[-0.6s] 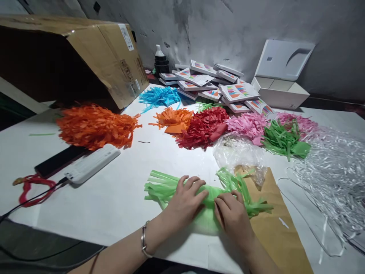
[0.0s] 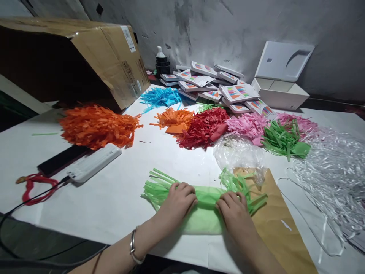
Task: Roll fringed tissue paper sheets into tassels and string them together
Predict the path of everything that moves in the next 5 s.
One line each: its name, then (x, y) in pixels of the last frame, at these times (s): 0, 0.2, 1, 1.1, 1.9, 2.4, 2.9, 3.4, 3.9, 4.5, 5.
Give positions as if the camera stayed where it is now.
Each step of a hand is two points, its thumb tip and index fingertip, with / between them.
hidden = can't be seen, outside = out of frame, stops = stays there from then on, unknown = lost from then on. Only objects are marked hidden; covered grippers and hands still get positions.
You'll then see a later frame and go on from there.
green fringed tissue sheet: (206, 196) (208, 196) (207, 200) (208, 202) (205, 202) (207, 206) (209, 204) (208, 197) (298, 170) (245, 188) (245, 188)
left hand: (195, 198)/(196, 203) (196, 190)/(194, 197) (198, 199)/(199, 205) (196, 201)/(200, 205) (197, 197)/(199, 204) (198, 200)/(197, 206) (197, 198)/(197, 203) (205, 203)/(203, 208) (203, 214)/(208, 209) (268, 193)/(256, 181) (255, 181)/(255, 181)
right hand: (219, 202)/(217, 209) (224, 196)/(221, 202) (218, 204)/(215, 213) (222, 203)/(218, 210) (209, 199)/(209, 207) (221, 209)/(215, 212) (221, 203)/(219, 209) (214, 199)/(209, 206) outside/(354, 173) (271, 188)/(264, 187) (257, 184)/(254, 181)

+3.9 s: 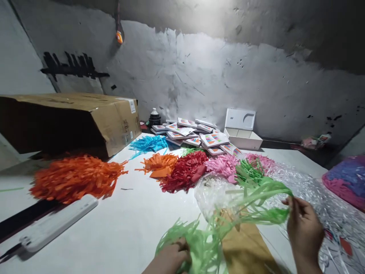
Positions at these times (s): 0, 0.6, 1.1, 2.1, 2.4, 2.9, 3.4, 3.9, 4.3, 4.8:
green fringed tissue sheet: (259, 202) (220, 225) (223, 226) (222, 222) (217, 222) (206, 250) (206, 262) (201, 263) (191, 248) (148, 228)
green fringed tissue sheet: (194, 250) (194, 250) (194, 250) (194, 250) (194, 250) (194, 250) (194, 250) (194, 250) (194, 250) (183, 263)
left hand: outside/(190, 268) (232, 223)/(228, 217) (227, 217)/(229, 217) (217, 179)/(213, 180) (223, 211)/(217, 210) (213, 236)/(208, 236) (212, 251)/(212, 254) (197, 254)/(207, 254) (166, 239)/(176, 241) (176, 264)/(186, 264)
right hand: (291, 199)/(289, 198) (236, 220)/(229, 219) (229, 219)/(226, 217) (235, 214)/(231, 223) (226, 217)/(220, 212) (216, 245)/(214, 256) (213, 256)/(211, 269) (206, 259)/(202, 260) (208, 261)/(205, 244) outside

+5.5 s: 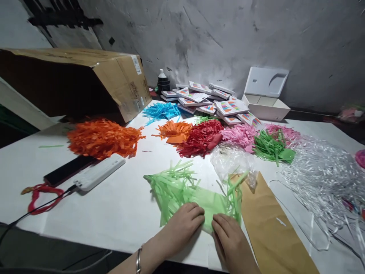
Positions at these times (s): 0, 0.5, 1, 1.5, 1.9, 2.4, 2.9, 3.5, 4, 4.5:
green fringed tissue sheet: (208, 209) (209, 207) (208, 204) (207, 210) (206, 207) (206, 209) (207, 211) (205, 211) (210, 217) (210, 215)
left hand: (202, 225)/(207, 225) (198, 199)/(199, 206) (197, 195)/(199, 203) (199, 211)/(200, 217) (195, 199)/(194, 206) (199, 209)/(203, 210) (194, 205)/(195, 210) (199, 208)/(201, 215) stops
right hand: (218, 230)/(211, 222) (219, 203)/(217, 213) (216, 216)/(209, 214) (221, 218)/(214, 224) (219, 204)/(218, 210) (211, 211)/(209, 219) (223, 209)/(220, 215) (210, 210)/(208, 217) (225, 223)/(218, 221) (223, 218)/(216, 221)

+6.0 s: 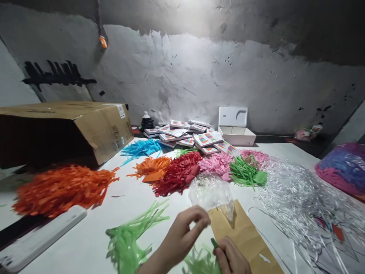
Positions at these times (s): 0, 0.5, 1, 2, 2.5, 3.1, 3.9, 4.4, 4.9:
green fringed tissue sheet: hidden (211, 228) (215, 238) (221, 230) (209, 271) outside (140, 222) stops
stack of pink fringed tissue: (216, 165) (216, 165) (216, 165) (216, 165) (216, 165) (216, 165) (216, 163) (222, 163) (209, 173)
left hand: (209, 214)/(210, 221) (205, 195)/(204, 198) (217, 194)/(215, 194) (223, 197)/(221, 197) (199, 242)/(202, 246) (164, 258)/(161, 273) (230, 181)/(229, 177) (227, 155)/(225, 152) unknown

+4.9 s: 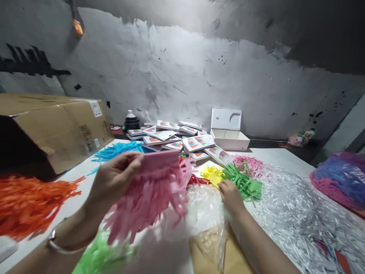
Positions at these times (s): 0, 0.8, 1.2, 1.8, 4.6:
stack of pink fringed tissue: (195, 188) (142, 234) outside outside (197, 166)
right hand: (216, 191)/(216, 187) (165, 207)/(167, 207) outside outside outside/(250, 266)

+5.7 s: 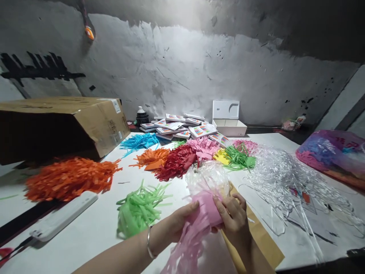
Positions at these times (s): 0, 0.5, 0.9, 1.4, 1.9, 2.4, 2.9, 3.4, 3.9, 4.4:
pink fringed tissue sheet: (202, 215) (193, 217) (188, 226) (190, 231) (192, 227) (192, 221) (190, 226) (186, 224) (188, 231) (185, 230)
right hand: (220, 207)/(211, 198) (218, 223)/(207, 211) (192, 255)/(189, 239) (197, 248)/(192, 247) (201, 221)/(202, 231) (195, 227)/(194, 236) (200, 227)/(198, 233) (193, 227)/(190, 235) (200, 232)/(195, 238) (194, 230)/(189, 235)

